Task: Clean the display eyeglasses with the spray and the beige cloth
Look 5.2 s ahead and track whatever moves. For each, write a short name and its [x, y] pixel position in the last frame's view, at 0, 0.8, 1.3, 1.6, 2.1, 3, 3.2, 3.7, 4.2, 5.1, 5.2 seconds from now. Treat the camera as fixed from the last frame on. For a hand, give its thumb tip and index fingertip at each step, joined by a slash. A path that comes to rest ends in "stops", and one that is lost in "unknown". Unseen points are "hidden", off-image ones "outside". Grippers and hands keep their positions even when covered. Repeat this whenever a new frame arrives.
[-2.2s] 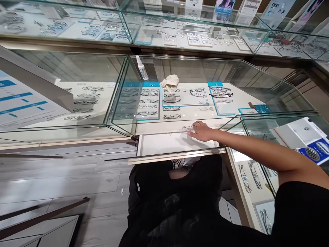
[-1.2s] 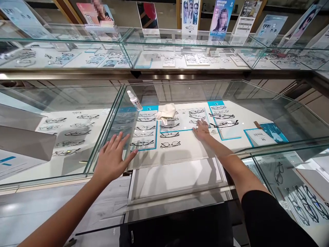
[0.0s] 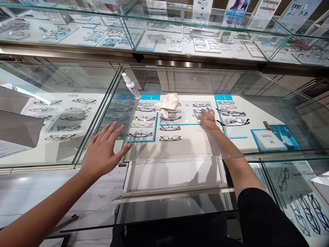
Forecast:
dark thin-rimmed eyeglasses: [232, 113] [232, 113] [232, 113] [232, 113] [232, 113] [231, 106] [217, 113] [183, 174] [203, 129] stops
right hand: [200, 115]/[201, 112] [203, 115]/[202, 117] [200, 118]/[199, 113] [183, 141]/[181, 141] [184, 170]/[174, 168] [233, 115]/[232, 109] [219, 134]/[218, 117] [184, 197]/[187, 173] [197, 135]/[203, 126] stops

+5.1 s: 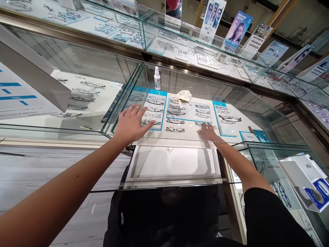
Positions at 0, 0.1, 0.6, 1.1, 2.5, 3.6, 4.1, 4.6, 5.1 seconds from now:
black-rimmed eyeglasses: [230, 119] [230, 119] [230, 119] [230, 119] [230, 119] [229, 120] [210, 152] [206, 139] [203, 131]
right hand: [200, 130]/[202, 124] [200, 130]/[201, 124] [201, 125]/[202, 123] [197, 118]/[200, 117] [204, 146]/[199, 148] [233, 127]/[228, 118] [220, 161]/[212, 155] unknown

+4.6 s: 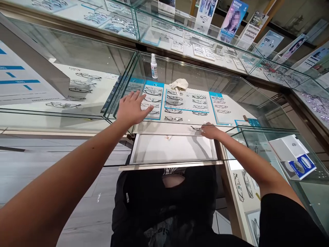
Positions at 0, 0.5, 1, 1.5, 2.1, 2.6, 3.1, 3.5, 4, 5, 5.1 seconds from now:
black half-rim eyeglasses: [152, 113] [152, 113] [152, 113] [152, 113] [152, 113] [152, 113] [152, 113] [152, 113] [151, 113] [183, 143] [194, 147]
left hand: [152, 106]/[146, 95] [152, 106]/[145, 95] [151, 107]/[145, 95] [152, 106]/[146, 95] [153, 108]/[146, 96] [148, 106]/[144, 98] [162, 147]/[164, 148] [155, 117]/[154, 115] [146, 112]/[147, 112] [176, 141]/[174, 142] [184, 143]/[182, 145]

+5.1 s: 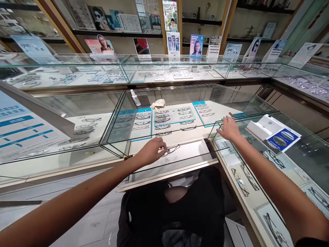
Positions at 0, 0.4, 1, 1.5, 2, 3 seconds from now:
black half-rim eyeglasses: [172, 149] [191, 121] [195, 119] stops
pale pinkish-frame eyeglasses: [141, 127] [141, 127] [141, 127] [141, 127] [141, 127] [140, 139]
left hand: [166, 149]/[165, 151] [187, 119]/[186, 122] [194, 117]/[193, 117] [174, 147]/[172, 150] [138, 130]/[139, 128] [144, 137]/[145, 138]
right hand: [216, 129]/[223, 118] [221, 128]/[227, 122] [220, 129]/[227, 122] [220, 132]/[228, 123] stops

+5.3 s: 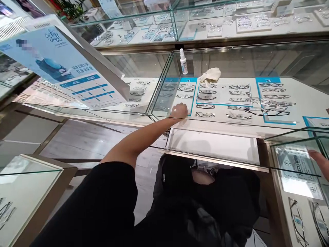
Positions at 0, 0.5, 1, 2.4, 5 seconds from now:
dark metal-frame eyeglasses: [184, 97] [185, 95] [190, 101] [273, 91] [265, 94]
left hand: [186, 110]/[186, 110] [182, 96]/[183, 95] [187, 99]/[187, 99] [266, 88]/[267, 85] [190, 88]/[185, 85]

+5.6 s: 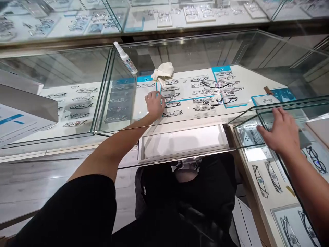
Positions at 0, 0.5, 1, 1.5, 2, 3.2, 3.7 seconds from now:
dark slim-frame eyeglasses: [163, 98] [187, 136] [221, 78] [213, 76] [217, 79] [220, 80] [220, 80]
left hand: [163, 102]/[164, 100] [185, 139]/[185, 138] [221, 77]/[223, 77] [215, 73]/[217, 73] [230, 75]/[228, 75] [145, 87]/[149, 90] [142, 85]/[143, 84]

